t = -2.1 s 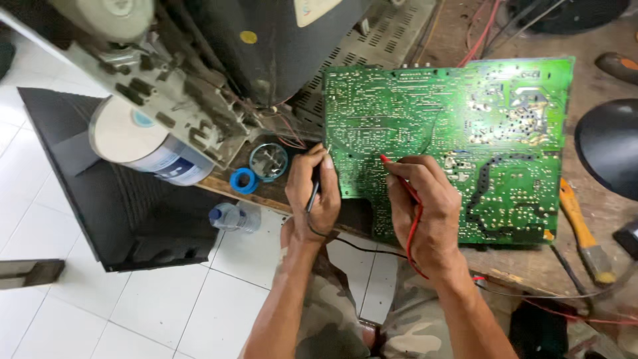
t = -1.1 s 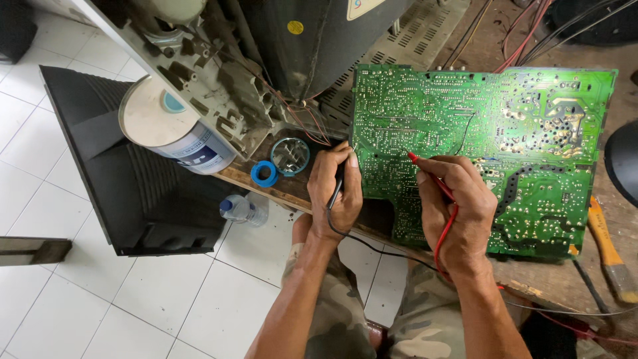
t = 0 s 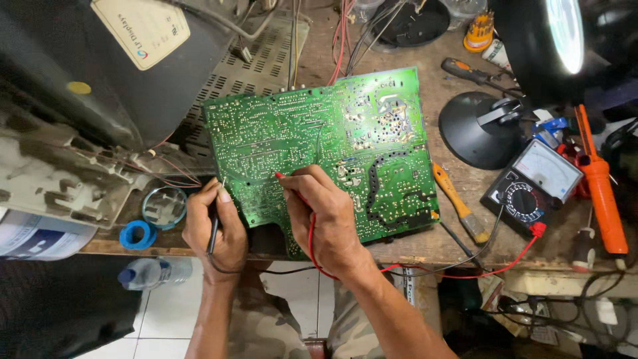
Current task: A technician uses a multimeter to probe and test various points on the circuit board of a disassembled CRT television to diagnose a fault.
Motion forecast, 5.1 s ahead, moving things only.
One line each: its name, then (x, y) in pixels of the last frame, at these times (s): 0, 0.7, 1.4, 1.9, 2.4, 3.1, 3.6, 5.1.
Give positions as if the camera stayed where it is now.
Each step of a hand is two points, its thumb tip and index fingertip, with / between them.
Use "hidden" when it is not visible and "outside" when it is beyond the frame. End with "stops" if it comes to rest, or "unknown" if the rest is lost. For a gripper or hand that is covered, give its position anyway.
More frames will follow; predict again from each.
red multimeter probe: (296, 191) (297, 192) (413, 284) (376, 300) (366, 317) (329, 277) (286, 203) (284, 183)
right hand: (289, 188)/(279, 187) (288, 190)/(279, 186) (405, 293)/(403, 275) (367, 303)/(362, 299) (356, 314)/(350, 297) (313, 273)/(313, 265) (278, 197)/(274, 193) (274, 176)/(266, 175)

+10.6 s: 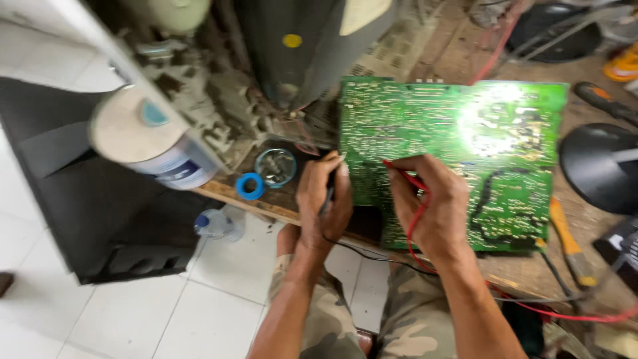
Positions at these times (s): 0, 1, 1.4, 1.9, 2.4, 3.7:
red multimeter probe: (406, 176) (396, 170) (409, 170) (407, 172) (407, 174) (433, 276)
left hand: (343, 166)/(342, 161) (336, 164)/(338, 161) (345, 173)/(341, 157) (343, 171)/(341, 159) (343, 171)/(340, 159) (351, 180)/(346, 166)
right hand: (395, 172)/(391, 165) (390, 175)/(384, 164) (393, 169)/(393, 166) (393, 169)/(391, 166) (393, 172)/(392, 168) (415, 286)/(411, 264)

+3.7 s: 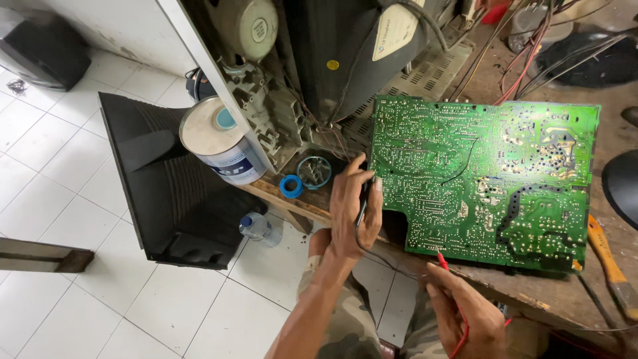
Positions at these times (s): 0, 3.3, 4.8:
red multimeter probe: (452, 282) (402, 299) (431, 331)
black multimeter probe: (365, 194) hidden (386, 315)
left hand: (377, 185)/(374, 174) (425, 307)/(436, 324) (403, 310)/(398, 309)
right hand: (434, 290)/(431, 268) (407, 320)/(406, 325) (423, 325)/(415, 302)

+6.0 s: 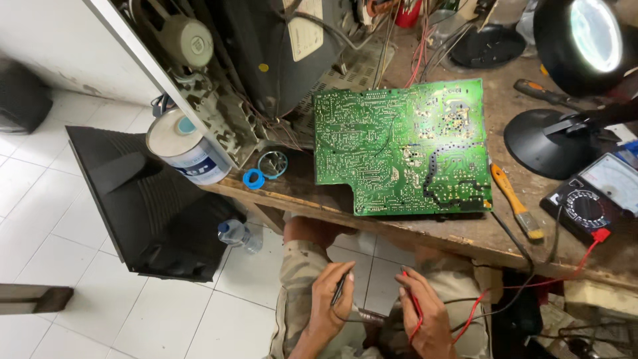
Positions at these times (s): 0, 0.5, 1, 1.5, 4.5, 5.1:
red multimeter probe: (412, 294) (446, 270) (473, 289) (389, 302) hidden hidden
black multimeter probe: (340, 287) (296, 202) (304, 179) (310, 180) (307, 184) (309, 175)
reddish-brown plastic stool: (364, 323) (364, 323) (364, 323) (364, 323) (364, 323) (345, 265)
left hand: (350, 274)/(355, 264) (306, 190)/(303, 180) (312, 171)/(308, 163) (316, 172)/(310, 160) (309, 173)/(308, 170) (310, 162)/(310, 156)
right hand: (403, 291)/(396, 279) (441, 266)/(442, 251) (471, 307)/(472, 286) (385, 309)/(380, 300) unknown

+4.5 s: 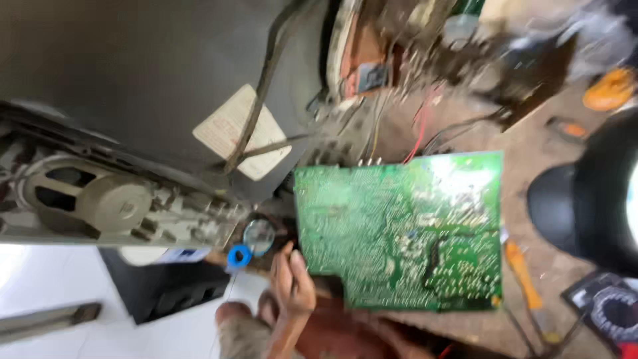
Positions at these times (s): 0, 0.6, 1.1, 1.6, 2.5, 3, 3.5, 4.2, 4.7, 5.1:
red multimeter probe: hidden hidden (418, 347) (430, 345) hidden hidden hidden (457, 354) (407, 334) (391, 310)
black multimeter probe: (294, 267) (294, 262) (298, 261) (294, 265) (299, 286) (298, 272) (290, 270) (290, 269) (286, 277) (287, 276)
reddish-brown plastic stool: (349, 334) (340, 341) outside stops
left hand: (295, 257)/(296, 245) (294, 252)/(295, 237) (301, 255)/(296, 241) (294, 260)/(295, 241) (304, 278)/(299, 264) (308, 258)/(306, 249) (303, 255)/(302, 246) (298, 256)/(301, 244) (301, 265)/(304, 263) (304, 269)/(309, 265)

